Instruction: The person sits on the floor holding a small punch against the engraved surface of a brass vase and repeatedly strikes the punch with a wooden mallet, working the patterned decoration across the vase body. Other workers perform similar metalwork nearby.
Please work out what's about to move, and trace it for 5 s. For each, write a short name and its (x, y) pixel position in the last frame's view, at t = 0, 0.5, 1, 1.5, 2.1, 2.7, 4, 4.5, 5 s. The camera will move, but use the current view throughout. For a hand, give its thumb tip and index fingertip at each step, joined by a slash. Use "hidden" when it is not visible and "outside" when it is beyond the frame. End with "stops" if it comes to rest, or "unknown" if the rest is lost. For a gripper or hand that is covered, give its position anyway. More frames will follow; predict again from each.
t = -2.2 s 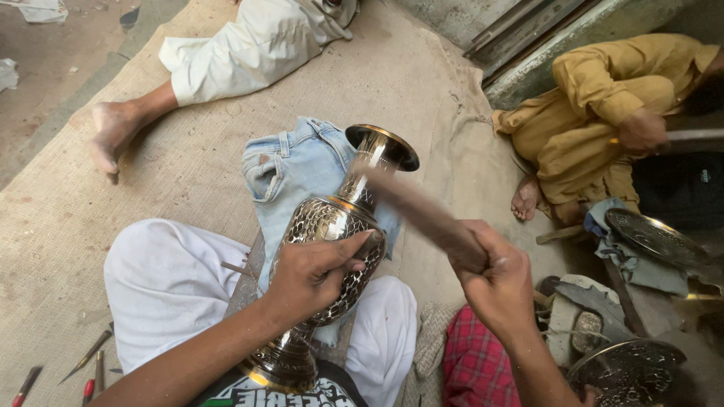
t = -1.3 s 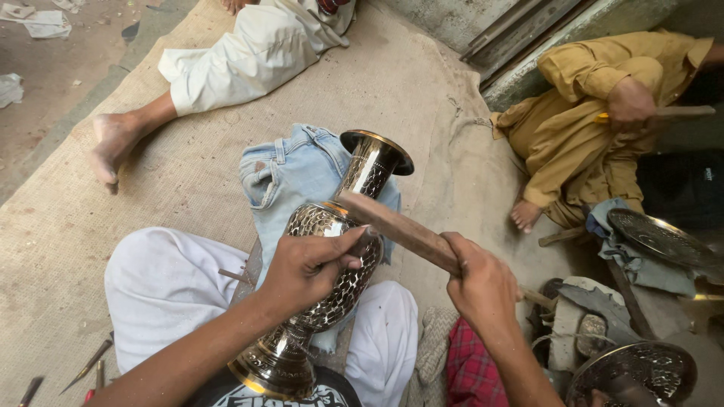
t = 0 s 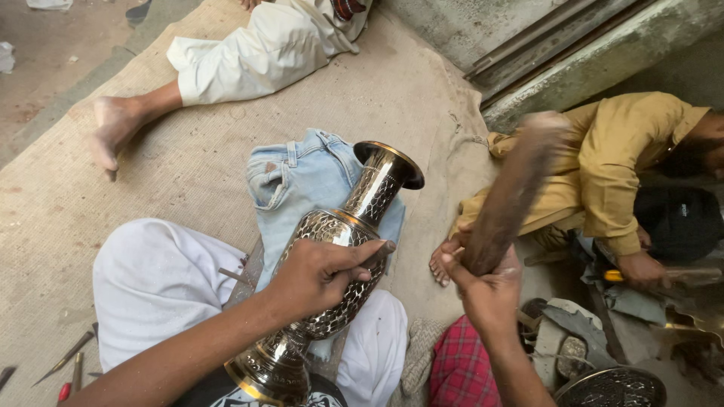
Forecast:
wooden mallet stick: (509, 198) (406, 244) (390, 260) (441, 252) (430, 274) (437, 287) (453, 183) (398, 222) (414, 200)
small metal punch: (379, 250) (374, 251) (376, 268) (365, 260) (368, 263) (373, 267) (359, 236) (364, 242) (372, 240)
left hand: (350, 271)/(381, 242) (345, 268)/(379, 247) (342, 273)/(393, 264) (327, 267)/(371, 255) (340, 274)/(375, 257) (336, 268)/(384, 262) (342, 255)/(362, 223) (347, 258)/(368, 225) (358, 262)/(373, 229)
right hand: (447, 259)/(455, 232) (452, 277)/(447, 246) (412, 308)/(415, 277) (411, 286)/(417, 262) (407, 305)/(415, 280) (409, 323)/(424, 301) (464, 252)/(452, 213) (460, 247)/(453, 213) (456, 237)/(457, 212)

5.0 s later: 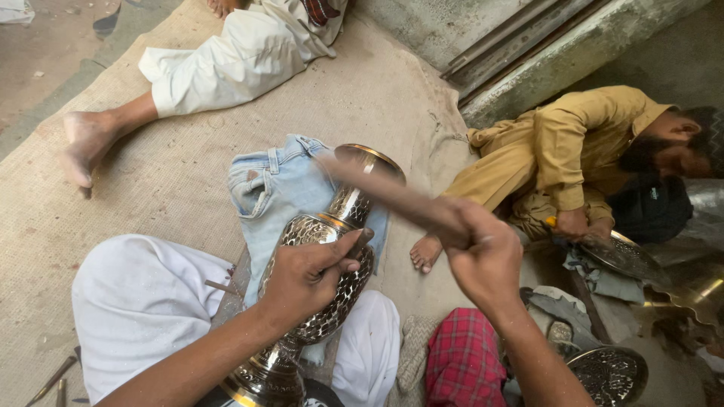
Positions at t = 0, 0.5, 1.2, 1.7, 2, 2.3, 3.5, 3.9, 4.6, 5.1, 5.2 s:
wooden mallet stick: (398, 199) (414, 199) (416, 212) (396, 243) (364, 283) (364, 287) (399, 302) (414, 300) (418, 292) (423, 304) (436, 306)
small metal punch: (360, 242) (362, 242) (357, 242) (345, 249) (290, 198) (344, 236) (363, 279) stops
left hand: (347, 264)/(360, 230) (346, 264)/(364, 229) (340, 262)/(361, 229) (319, 265)/(344, 242) (297, 229)/(300, 187) (341, 261)/(370, 220) (339, 293)/(382, 278) (339, 293)/(376, 281) (340, 293)/(385, 281) stops
right hand: (441, 233)/(441, 208) (444, 232)/(443, 209) (434, 255)/(430, 218) (443, 290)/(444, 254) (393, 306)/(401, 288) (346, 323)/(368, 303) (389, 329)/(407, 310) (387, 318)/(407, 307) (390, 316)/(409, 301) (384, 319)/(406, 305) (385, 321)/(406, 306)

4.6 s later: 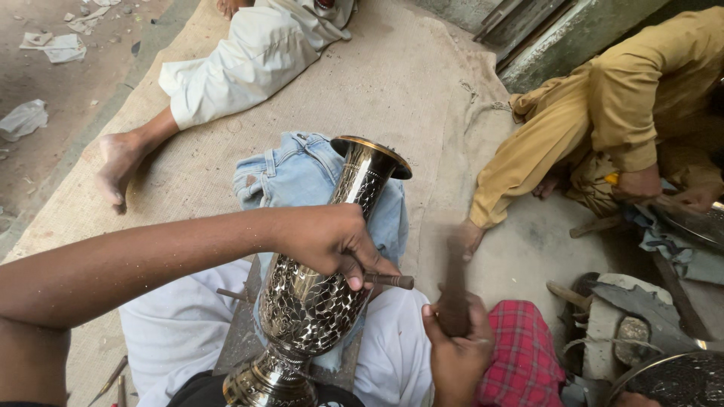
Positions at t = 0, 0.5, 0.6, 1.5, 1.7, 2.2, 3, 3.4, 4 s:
wooden mallet stick: (454, 285) (460, 298) (475, 299) (411, 272) (495, 265) (504, 263) (432, 269) (491, 288) (488, 291)
left hand: (359, 293)/(406, 279) (360, 294)/(404, 278) (362, 293)/(406, 278) (363, 289)/(405, 264) (362, 290)/(406, 263) (365, 284)/(409, 259) (360, 288)/(402, 264) (362, 290)/(405, 267) (363, 286)/(407, 269)
right hand: (424, 310)/(444, 294) (417, 314)/(440, 299) (419, 316)/(441, 300) (408, 310)/(419, 288) (434, 298)/(458, 273) (437, 286)/(459, 272) (425, 296)/(443, 277) (426, 309)/(447, 290) (422, 314)/(436, 296)

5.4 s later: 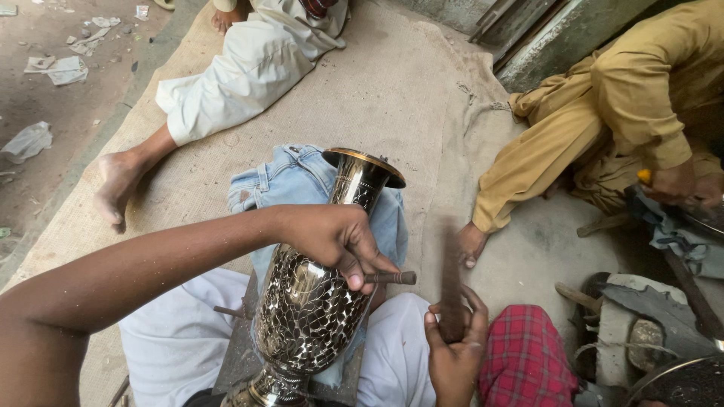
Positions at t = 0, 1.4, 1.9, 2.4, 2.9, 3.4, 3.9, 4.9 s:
wooden mallet stick: (450, 283) (434, 291) (472, 282) (439, 278) (473, 279) (416, 275) (437, 278) (421, 283)
small metal punch: (384, 278) (381, 276) (380, 267) (375, 265) (369, 265) stops
left hand: (358, 291)/(397, 276) (356, 290)/(394, 278) (353, 285)/(385, 264) (348, 284)/(383, 263) (344, 282)/(366, 275) (343, 286)/(380, 267) (344, 284)/(377, 266) (343, 280)/(378, 267)
right hand: (426, 316)/(450, 295) (420, 328)/(434, 313) (428, 311)/(441, 287) (418, 308)/(434, 284) (414, 308)/(432, 287) (414, 303)/(430, 286) (408, 304)/(423, 284) (420, 320)/(434, 303)

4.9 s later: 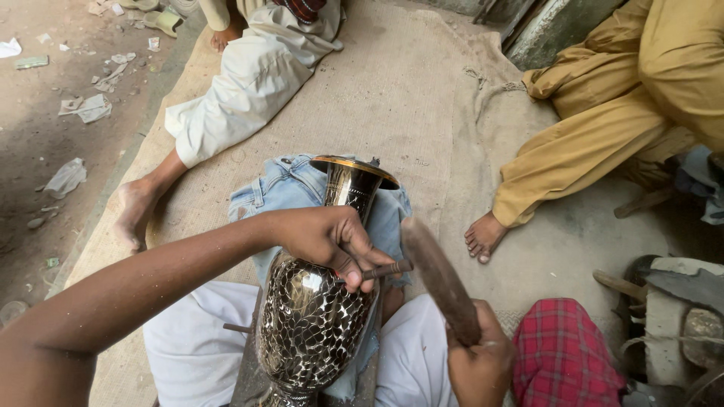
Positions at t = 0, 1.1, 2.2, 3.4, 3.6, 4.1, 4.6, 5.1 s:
wooden mallet stick: (441, 283) (454, 273) (520, 264) (485, 258) (495, 263) (422, 270) (451, 269) (503, 263)
small metal punch: (380, 271) (379, 265) (378, 260) (375, 261) stops
left hand: (355, 288)/(391, 270) (353, 284)/(381, 271) (352, 281)/(365, 277) (351, 280)/(385, 264) (350, 279)/(383, 263) (351, 277)/(370, 274) (347, 279)/(377, 271) (350, 277)/(379, 264)
right hand: (444, 321)/(457, 303) (428, 307)/(444, 283) (438, 297)/(462, 268) (420, 301)/(431, 284) (420, 305)/(432, 286) (421, 306)/(437, 281) (416, 303)/(435, 276) (423, 298)/(445, 275)

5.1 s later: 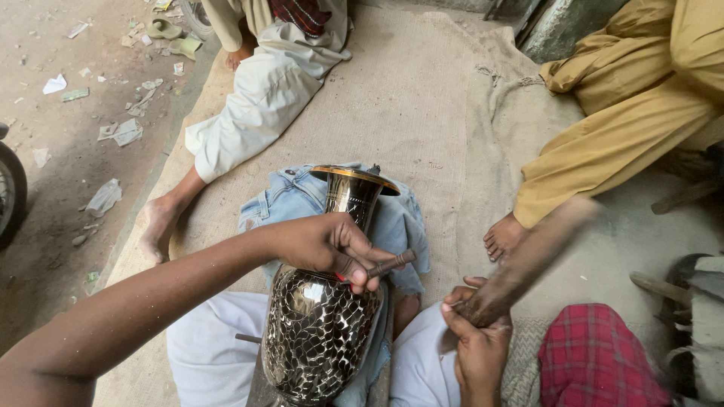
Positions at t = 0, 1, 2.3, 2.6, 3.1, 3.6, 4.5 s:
wooden mallet stick: (525, 267) (471, 304) (634, 326) (516, 297) (483, 255) (539, 225) (499, 241)
small metal punch: (384, 267) (420, 295) (433, 294) (422, 283) (409, 254) stops
left hand: (362, 285)/(391, 272) (392, 309)/(437, 295) (399, 304)/(446, 292) (394, 295)/(434, 285) (385, 281)/(416, 253) (379, 278)/(409, 255) (382, 277)/(414, 259)
right hand: (441, 305)/(463, 280) (478, 344)/(481, 310) (507, 327)/(528, 308) (500, 327)/(514, 306) (475, 299)/(487, 267) (475, 286)/(487, 249) (477, 285)/(484, 253)

